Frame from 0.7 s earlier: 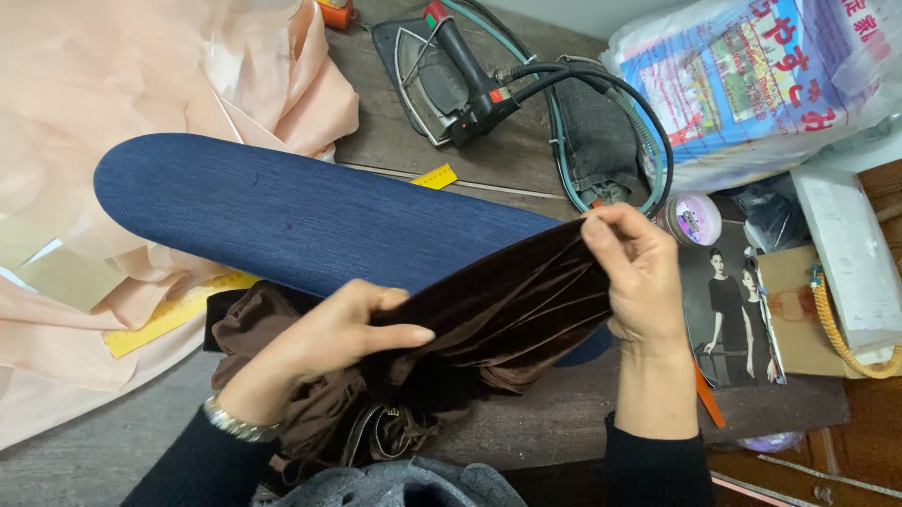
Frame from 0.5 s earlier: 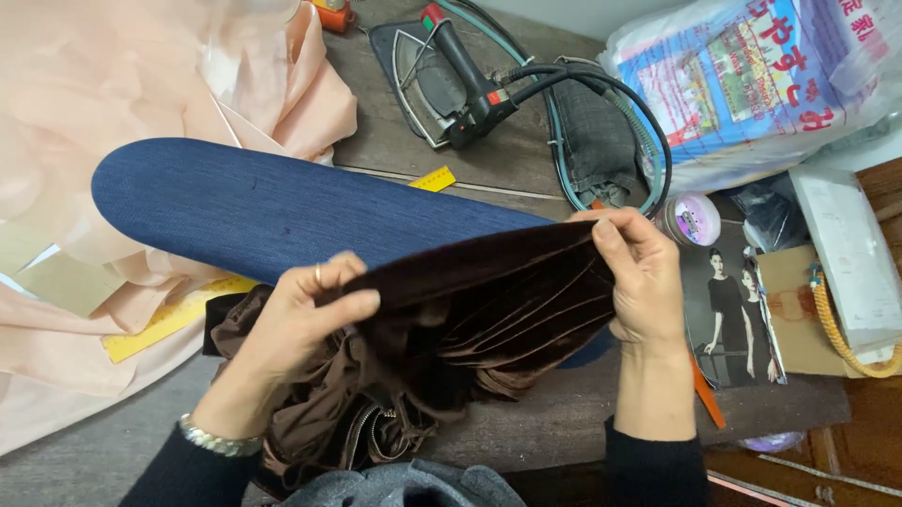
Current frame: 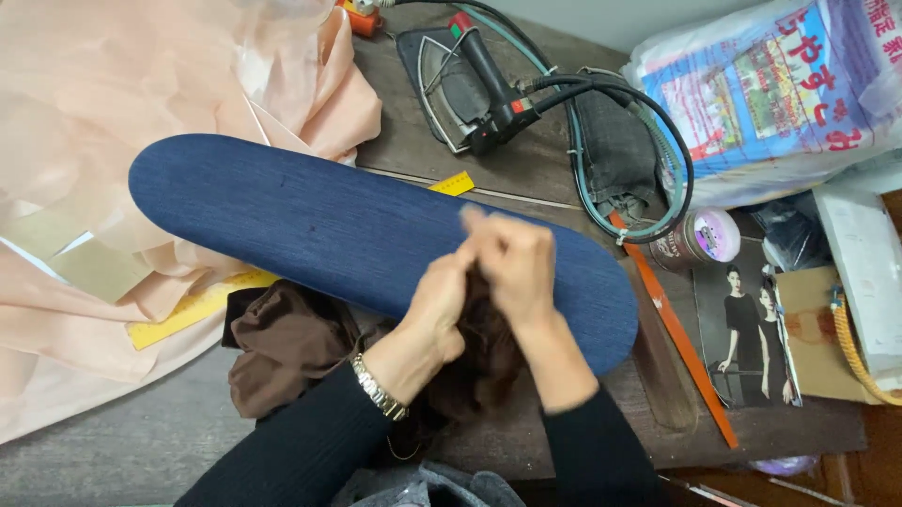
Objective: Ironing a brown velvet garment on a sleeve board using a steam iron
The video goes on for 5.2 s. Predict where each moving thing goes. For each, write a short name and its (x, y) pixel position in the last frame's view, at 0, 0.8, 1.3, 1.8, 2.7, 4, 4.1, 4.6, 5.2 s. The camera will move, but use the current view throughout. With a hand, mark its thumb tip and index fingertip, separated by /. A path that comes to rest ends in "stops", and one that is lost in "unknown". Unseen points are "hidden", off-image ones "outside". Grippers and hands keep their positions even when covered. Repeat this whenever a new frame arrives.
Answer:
brown velvet garment: (458, 377) (421, 403) (443, 373) (436, 336) (435, 337) (439, 346) (439, 347) (443, 353) (432, 349)
left hand: (483, 221)/(490, 260) (453, 228)/(460, 271) (478, 240)/(488, 266) (464, 263)/(460, 250) (441, 241)/(442, 249) (469, 267)/(466, 259) (483, 269)/(481, 249) (496, 290)/(503, 268) (466, 259)/(456, 261)
right hand: (467, 229)/(480, 263) (402, 287)/(427, 317) (465, 224)/(491, 266) (564, 210)/(555, 264) (544, 257)/(542, 267) (539, 252)/(533, 286) (535, 253)/(529, 288) (530, 258)/(521, 284) (548, 318)/(547, 304)

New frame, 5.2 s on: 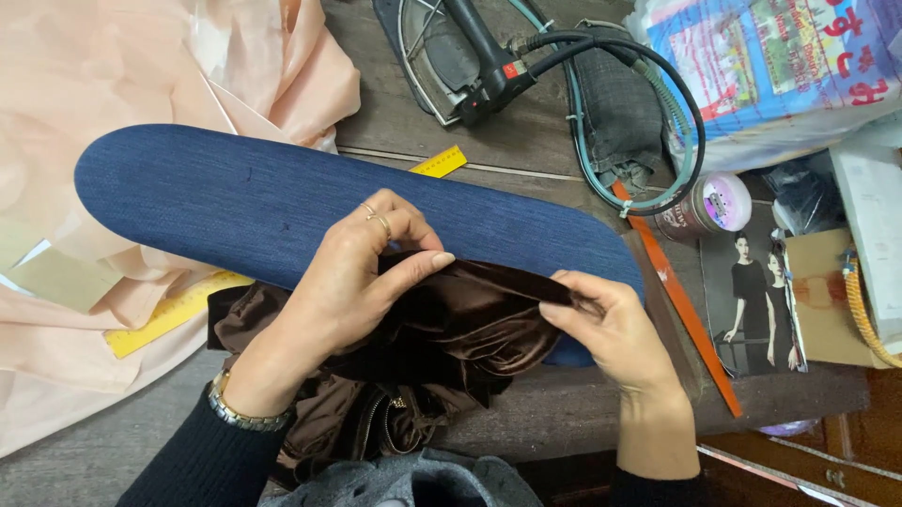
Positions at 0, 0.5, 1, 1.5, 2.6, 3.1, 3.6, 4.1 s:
brown velvet garment: (416, 352) (421, 357) (418, 358) (416, 364) (374, 385) (430, 409) (483, 349) (469, 379)
left hand: (447, 255)/(436, 257) (462, 289)/(462, 274) (463, 286)/(465, 275) (464, 280)/(464, 283) (323, 336)/(309, 336) (249, 339)/(229, 334) (550, 295)/(559, 253) (534, 311)/(521, 299)
right hand: (543, 309)/(541, 292) (542, 300)/(539, 269) (542, 300)/(540, 278) (522, 304)/(516, 278) (500, 449)/(532, 448) (730, 382)/(746, 375) (596, 296)/(597, 290) (597, 413)/(594, 399)

